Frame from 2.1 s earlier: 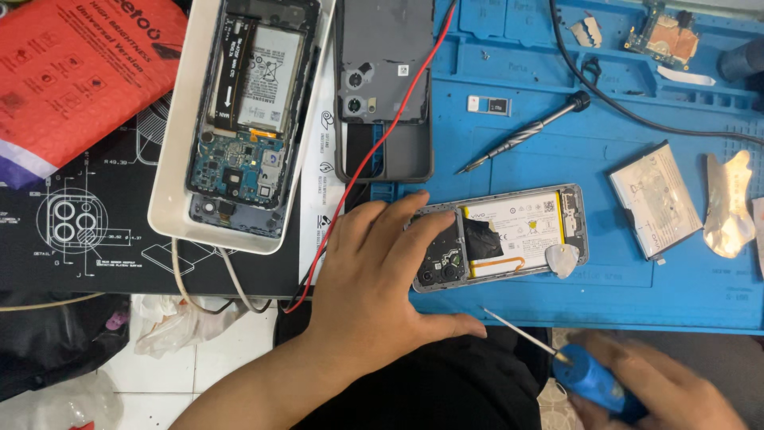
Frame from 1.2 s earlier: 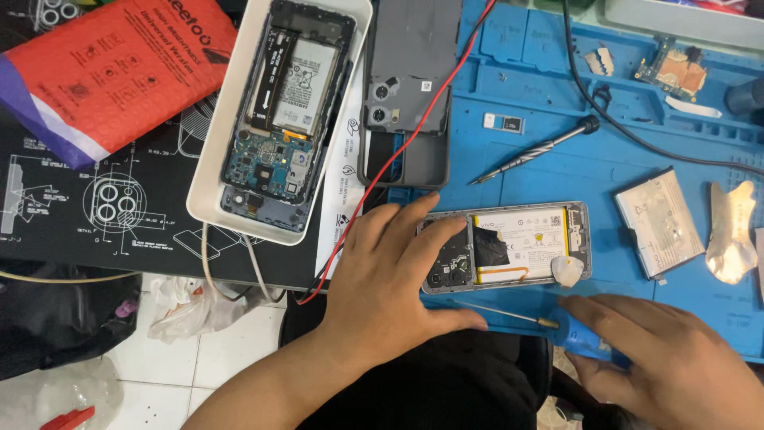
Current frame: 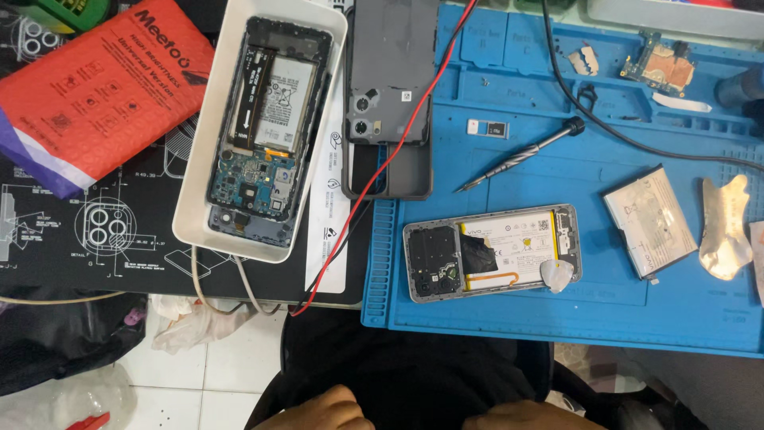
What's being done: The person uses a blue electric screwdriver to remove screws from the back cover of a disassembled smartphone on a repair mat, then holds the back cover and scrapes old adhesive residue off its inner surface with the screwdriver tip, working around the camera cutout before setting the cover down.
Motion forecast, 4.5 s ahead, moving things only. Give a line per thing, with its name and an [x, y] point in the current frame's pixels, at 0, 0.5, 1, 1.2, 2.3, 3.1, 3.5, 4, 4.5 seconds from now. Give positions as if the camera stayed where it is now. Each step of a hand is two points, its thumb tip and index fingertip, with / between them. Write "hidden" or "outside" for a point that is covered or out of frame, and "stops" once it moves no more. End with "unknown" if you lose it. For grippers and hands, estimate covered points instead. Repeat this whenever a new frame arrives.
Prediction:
blue electric screwdriver: [544, 412] [547, 413] outside outside [517, 62] [478, 121] stops
small gray pry pick: [556, 275] [556, 275] [556, 275] [556, 275] [556, 275] [556, 275] [555, 272] [635, 173] [616, 146]
left hand: outside [275, 352]/[269, 358] [254, 299]/[243, 298] [330, 310]/[303, 289] [364, 314]/[310, 266] [361, 317]/[309, 269] [359, 320]/[306, 278] [357, 315]/[305, 270] [356, 318]/[310, 272]
right hand: outside/[467, 423] [559, 416]/[539, 394] [743, 222]/outside outside [495, 67]/outside [508, 170]/[537, 77] [547, 295]/[563, 249] [610, 188]/[626, 166] [522, 294]/[521, 209]

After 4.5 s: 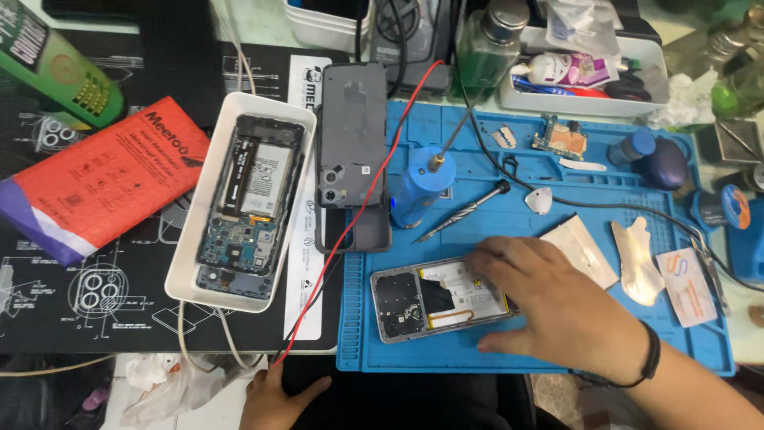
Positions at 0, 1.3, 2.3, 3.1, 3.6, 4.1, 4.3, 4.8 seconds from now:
blue electric screwdriver: [421, 188] [421, 188] [421, 188] [421, 188] [421, 188] [387, 311] [377, 346] [357, 414]
gray phone back cover: [352, 135] [355, 135] outside [133, 332] [77, 415] outside outside outside
left hand: [335, 378]/[288, 333] [343, 371]/[289, 327] [339, 372]/[306, 330] [243, 334]/[275, 246] outside/[138, 356] outside/[125, 357] outside/[115, 361] outside/[114, 363]
right hand: [484, 334]/[473, 257] [399, 100]/[402, 106] [405, 28]/[410, 9] [347, 229]/[334, 191] [462, 216]/[494, 154] [387, 220]/[404, 182] [392, 310]/[389, 268] [375, 417]/[354, 360]

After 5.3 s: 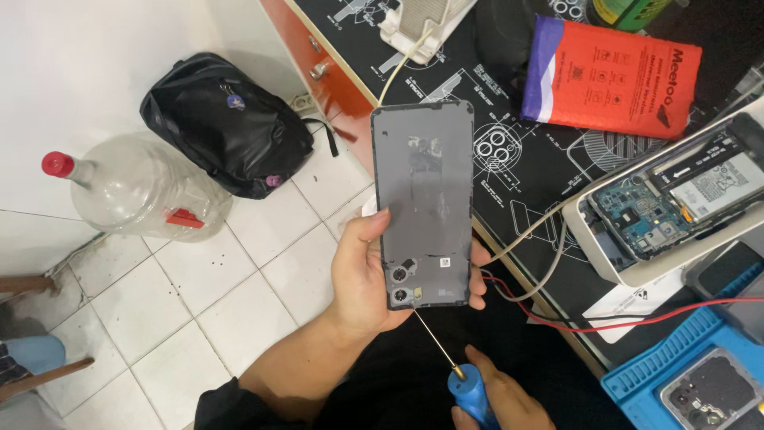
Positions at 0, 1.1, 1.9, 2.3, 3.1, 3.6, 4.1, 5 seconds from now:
blue electric screwdriver: [473, 397] [453, 408] [442, 390] [454, 395] [449, 383] [457, 382] [452, 383] [449, 378]
gray phone back cover: [424, 205] [421, 221] [428, 231] [431, 222] [410, 194] [419, 200] [416, 199] [415, 189]
left hand: [380, 213]/[463, 214] [381, 223]/[466, 227] [390, 230]/[473, 238] [390, 224]/[472, 226] [373, 202]/[464, 211] [377, 208]/[471, 211] [376, 212]/[471, 212] [374, 209]/[475, 205]
right hand: [454, 404]/[470, 344] [438, 416]/[456, 361] [433, 383]/[446, 353] [436, 399]/[453, 349] [435, 386]/[454, 336] [441, 387]/[458, 337] [431, 385]/[453, 336] [429, 382]/[446, 330]

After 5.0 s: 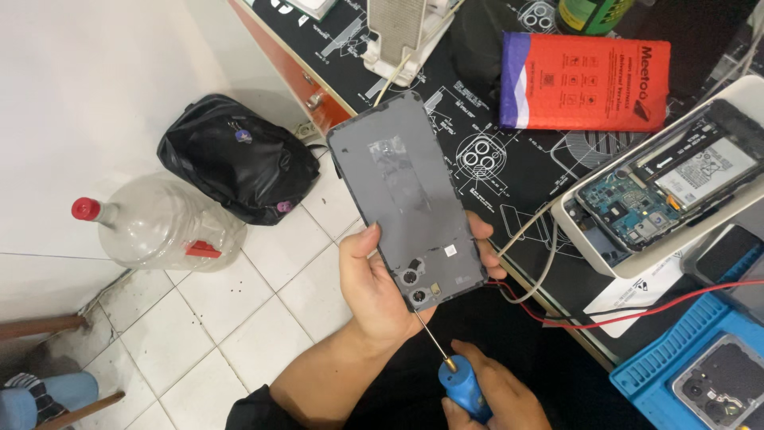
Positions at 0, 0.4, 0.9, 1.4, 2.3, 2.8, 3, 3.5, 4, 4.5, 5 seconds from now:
blue electric screwdriver: [463, 387] [480, 340] [487, 359] [480, 360] [470, 297] hidden hidden hidden [410, 365] [476, 389] [494, 399]
gray phone back cover: [407, 201] [408, 131] [432, 145] [415, 154] [362, 158] [258, 166] [209, 195] [171, 228] [217, 249] [381, 202] [434, 197]
left hand: [370, 222]/[466, 210] [368, 165]/[484, 147] [385, 180]/[508, 173] [374, 193]/[493, 176] [336, 193]/[434, 174] [264, 220]/[304, 173] [224, 238]/[240, 187] [183, 270]/[226, 220] [199, 288]/[292, 229] [342, 231]/[453, 213] [395, 227]/[507, 221]
right hand: [445, 392]/[459, 339] [467, 357]/[481, 292] [467, 370]/[484, 309] [461, 369]/[474, 309] [432, 275]/[434, 230] [342, 159]/[338, 111] [319, 157]/[312, 109] [299, 191]/[283, 143] [404, 387]/[391, 320] [459, 406]/[467, 331] [477, 413]/[489, 341]

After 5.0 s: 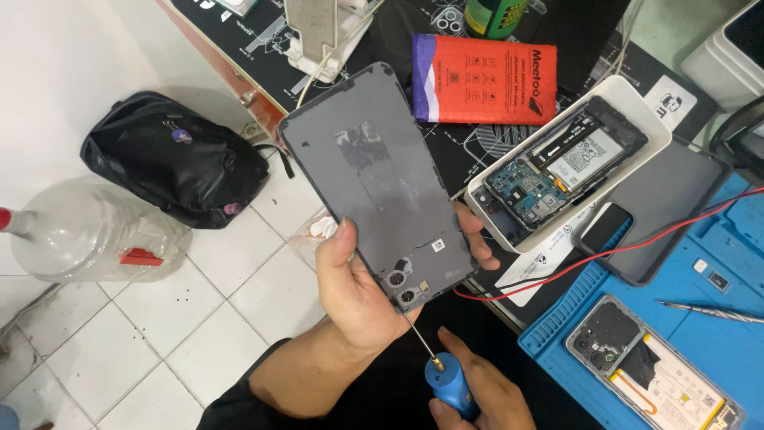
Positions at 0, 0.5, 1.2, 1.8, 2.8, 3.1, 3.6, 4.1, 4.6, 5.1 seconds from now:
blue electric screwdriver: [451, 385] [440, 382] [468, 373] [459, 378] [452, 372] [454, 372] [452, 373] [444, 376] [439, 380] [438, 375]
gray phone back cover: [377, 188] [374, 188] [406, 212] [335, 203] [354, 214] [358, 218] [366, 219] [364, 217] [369, 215] [372, 212]
left hand: [339, 219]/[448, 208] [340, 222]/[449, 214] [393, 257]/[480, 226] [290, 220]/[394, 158] [306, 232]/[409, 181] [312, 236]/[417, 187] [320, 238]/[426, 188] [320, 242]/[426, 188] [324, 236]/[434, 193] [329, 230]/[434, 196]
right hand: [435, 401]/[445, 330] [427, 395]/[436, 326] [469, 395]/[451, 325] [442, 395]/[443, 328] [434, 382]/[439, 321] [434, 380]/[443, 326] [436, 378]/[445, 325] [426, 386]/[437, 325] [415, 393]/[426, 330] [418, 387]/[429, 324]

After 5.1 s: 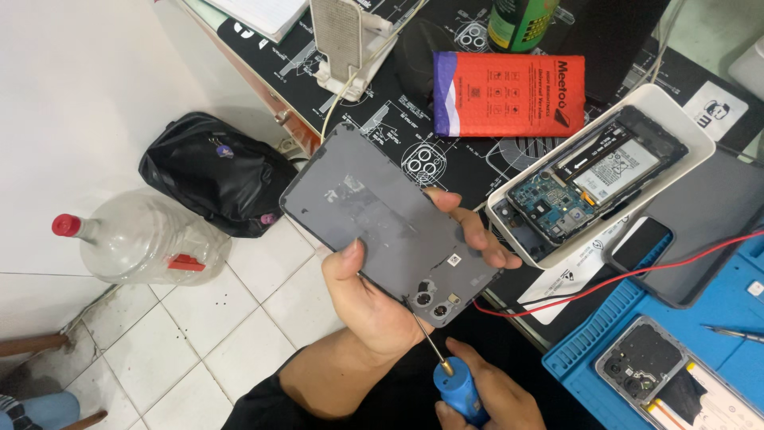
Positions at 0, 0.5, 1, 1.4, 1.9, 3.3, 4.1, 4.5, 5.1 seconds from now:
blue electric screwdriver: [460, 391] [455, 395] [456, 396] [464, 397] [461, 396] [472, 386] [514, 392] [484, 396] [473, 401]
gray phone back cover: [388, 225] [394, 227] [400, 231] [404, 238] [417, 243] [440, 268] [445, 277] [442, 267] [438, 271]
left hand: [347, 241]/[449, 210] [352, 239]/[455, 215] [364, 245]/[463, 224] [367, 252]/[468, 226] [380, 261]/[480, 242] [398, 295]/[504, 246] [386, 255]/[472, 227] [365, 244]/[454, 206] [365, 252]/[449, 213]
right hand: [438, 401]/[452, 337] [438, 415]/[440, 349] [438, 414]/[444, 343] [444, 415]/[452, 344] [442, 415]/[452, 342] [449, 399]/[466, 344] [501, 396]/[495, 339] [468, 412]/[480, 350] [457, 410]/[469, 344]

